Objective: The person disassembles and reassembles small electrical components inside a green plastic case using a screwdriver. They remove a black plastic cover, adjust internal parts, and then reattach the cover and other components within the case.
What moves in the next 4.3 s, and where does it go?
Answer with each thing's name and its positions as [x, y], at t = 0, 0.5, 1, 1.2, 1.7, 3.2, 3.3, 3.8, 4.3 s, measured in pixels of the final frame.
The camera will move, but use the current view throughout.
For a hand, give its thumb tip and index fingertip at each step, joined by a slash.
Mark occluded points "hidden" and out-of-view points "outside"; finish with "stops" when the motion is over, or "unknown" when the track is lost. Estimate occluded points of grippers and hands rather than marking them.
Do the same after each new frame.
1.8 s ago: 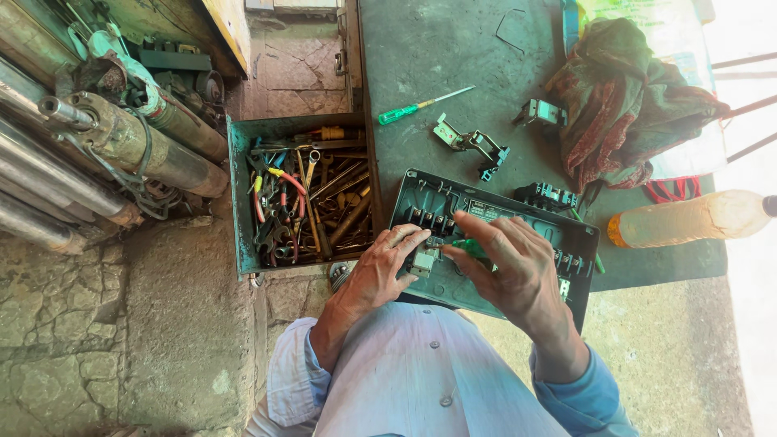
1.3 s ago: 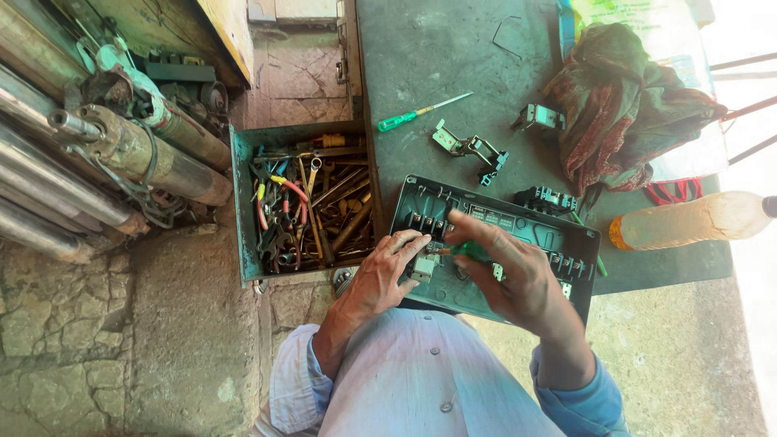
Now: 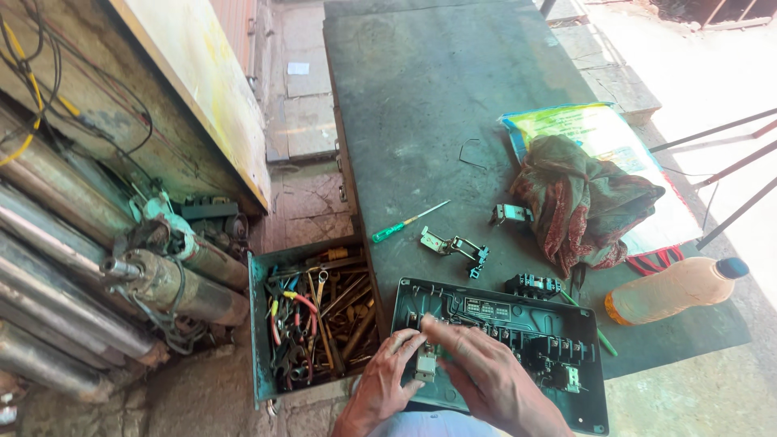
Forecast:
left hand: [425, 386]/[422, 330] [426, 386]/[421, 330] [424, 385]/[419, 332] [424, 388]/[421, 333] [423, 383]/[426, 330] [429, 387]/[428, 341] [430, 384]/[428, 340] [424, 388]/[425, 347] [426, 390]/[429, 338]
right hand: [440, 365]/[433, 319] [431, 362]/[426, 317] [433, 364]/[422, 323] [438, 365]/[427, 324] [446, 347]/[464, 359] [424, 361]/[441, 376] [426, 356]/[443, 373] [417, 369]/[436, 379] [466, 332]/[464, 364]

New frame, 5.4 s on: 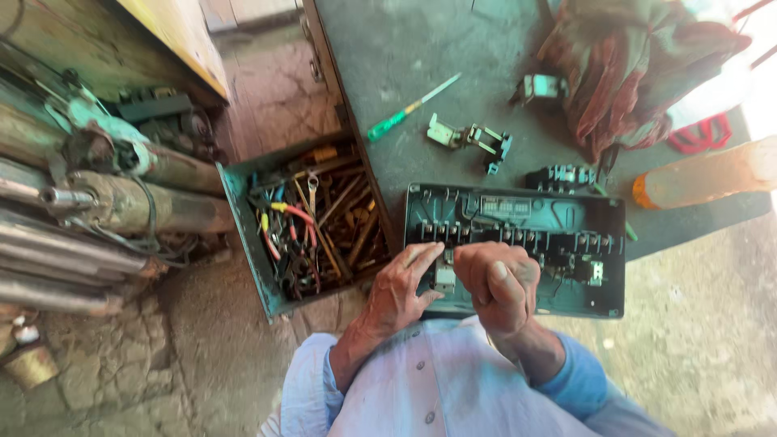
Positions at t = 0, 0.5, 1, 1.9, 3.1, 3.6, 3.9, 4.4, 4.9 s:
large screwdriver with dark green handle: hidden hidden [481, 267] hidden [467, 253] [501, 267] [522, 275] [555, 288] [563, 279]
right hand: [490, 272]/[490, 297] [475, 281]/[487, 292] [515, 251]/[500, 287] [478, 269]/[488, 287] [498, 257]/[490, 288] [492, 265]/[488, 293] [496, 270]/[480, 296] [637, 279]/[586, 312] [635, 266]/[588, 301]

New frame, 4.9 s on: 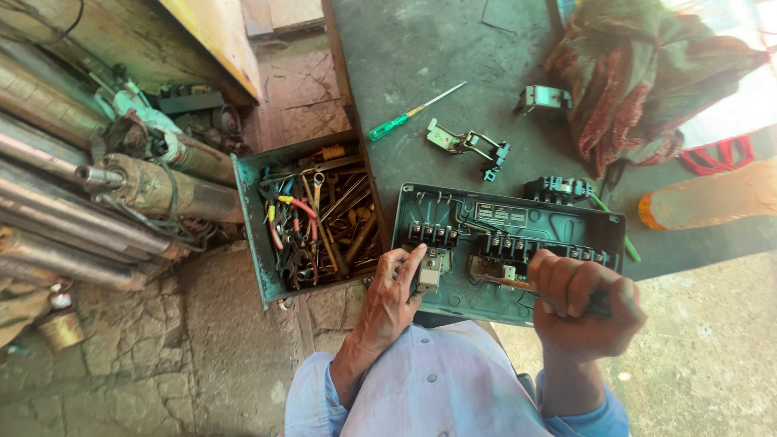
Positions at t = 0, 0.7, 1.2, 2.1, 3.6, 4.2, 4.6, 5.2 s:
large screwdriver with dark green handle: [552, 291] [552, 277] [550, 276] [553, 285] [543, 288] [605, 279] [606, 280] [533, 275]
metal bracket assembly with black contact block: [469, 144] [469, 144] [469, 144] [469, 144] [469, 144] [489, 152] [492, 149] [477, 196]
left hand: [421, 296]/[422, 245] [412, 285]/[423, 242] [411, 288]/[421, 243] [409, 292]/[418, 243] [425, 303]/[427, 247] [464, 163]/[486, 128] [474, 158]/[482, 142] [502, 229]/[492, 186]
right hand: [629, 284]/[578, 318] [644, 266]/[593, 307] [641, 260]/[590, 303] [649, 274]/[595, 314] [620, 280]/[579, 304] [701, 270]/[644, 298] [696, 269]/[645, 295] [505, 260]/[502, 217]

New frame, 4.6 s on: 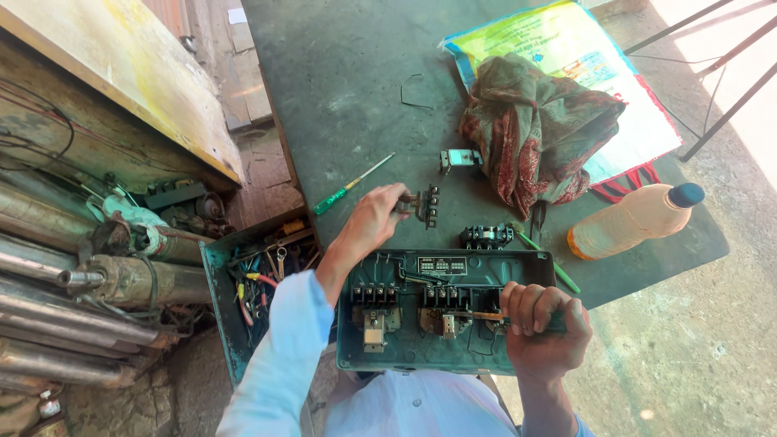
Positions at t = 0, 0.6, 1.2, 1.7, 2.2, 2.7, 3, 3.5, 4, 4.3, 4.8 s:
large screwdriver with dark green handle: [507, 318] [442, 321] [445, 330] [459, 321] [460, 319] [459, 319] [458, 318] [461, 313] [458, 308] [457, 309] [457, 314]
metal bracket assembly with black contact block: [415, 205] [378, 252] [390, 264] [394, 279] [396, 284] [397, 286] [398, 286] [390, 298] [409, 315] stops
left hand: [401, 214]/[405, 200] [386, 284]/[384, 245] [393, 304]/[390, 255] [394, 295]/[401, 278] [358, 306]/[394, 287] [368, 307]/[392, 288] [400, 319]/[396, 292] [399, 336]/[400, 298] [404, 335]/[412, 307] [404, 331]/[415, 311] [380, 321]/[418, 311]
right hand: [578, 300]/[545, 329] [414, 309]/[411, 269] [407, 319]/[403, 287] [420, 329]/[425, 306] [419, 323]/[420, 277] [418, 327]/[419, 281] [417, 330]/[417, 283] [416, 329]/[427, 263] [421, 312]/[420, 273] [423, 307]/[425, 264] [427, 313]/[424, 266]

